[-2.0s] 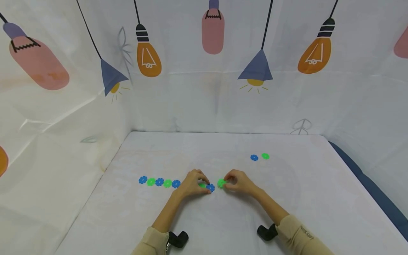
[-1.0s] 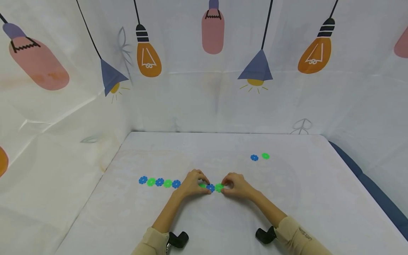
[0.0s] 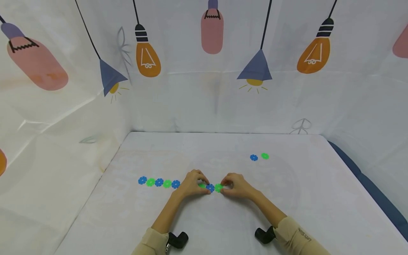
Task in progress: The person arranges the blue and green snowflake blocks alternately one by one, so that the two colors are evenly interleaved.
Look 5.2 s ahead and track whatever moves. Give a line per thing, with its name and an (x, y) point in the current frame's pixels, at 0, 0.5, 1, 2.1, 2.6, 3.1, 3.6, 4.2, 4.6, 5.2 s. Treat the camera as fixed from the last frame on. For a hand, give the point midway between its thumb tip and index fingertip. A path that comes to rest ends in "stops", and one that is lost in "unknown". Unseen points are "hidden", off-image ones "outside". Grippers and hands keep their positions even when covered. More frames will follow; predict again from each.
left hand: (210, 192) (210, 192) (210, 192) (211, 192) (211, 192) (211, 192) (211, 191) (211, 192) (214, 192) (220, 193)
right hand: (221, 191) (225, 188) (244, 170) (258, 160) stops

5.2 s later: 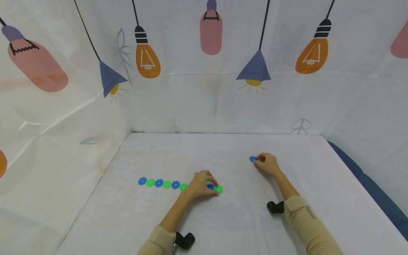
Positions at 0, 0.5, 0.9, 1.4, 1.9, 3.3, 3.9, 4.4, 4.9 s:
blue snowflake block: (253, 159) (253, 159) (253, 159) (245, 165) (231, 181) (228, 190) stops
right hand: (258, 162) (258, 162) (258, 162) (250, 167) (236, 184) (231, 193) (235, 187) (259, 164) (268, 156)

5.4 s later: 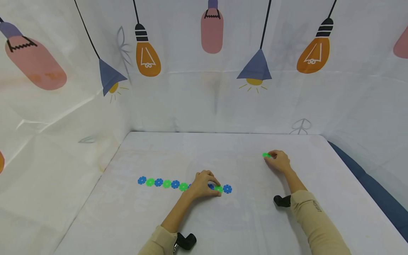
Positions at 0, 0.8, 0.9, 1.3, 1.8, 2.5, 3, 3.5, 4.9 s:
green snowflake block: (266, 155) (266, 155) (266, 155) (267, 154) (267, 155) (266, 156) (266, 156) (266, 156) (258, 161)
left hand: (221, 194) (221, 194) (221, 194) (222, 194) (221, 194) (222, 194) (222, 194) (225, 193) (230, 193)
right hand: (270, 157) (271, 158) (271, 158) (271, 157) (272, 157) (272, 158) (271, 159) (271, 159) (264, 163)

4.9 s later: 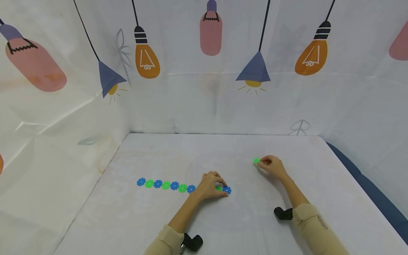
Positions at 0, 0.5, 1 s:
green snowflake block: (257, 162) (238, 181) (235, 189)
right hand: (262, 164) (244, 183) (240, 193)

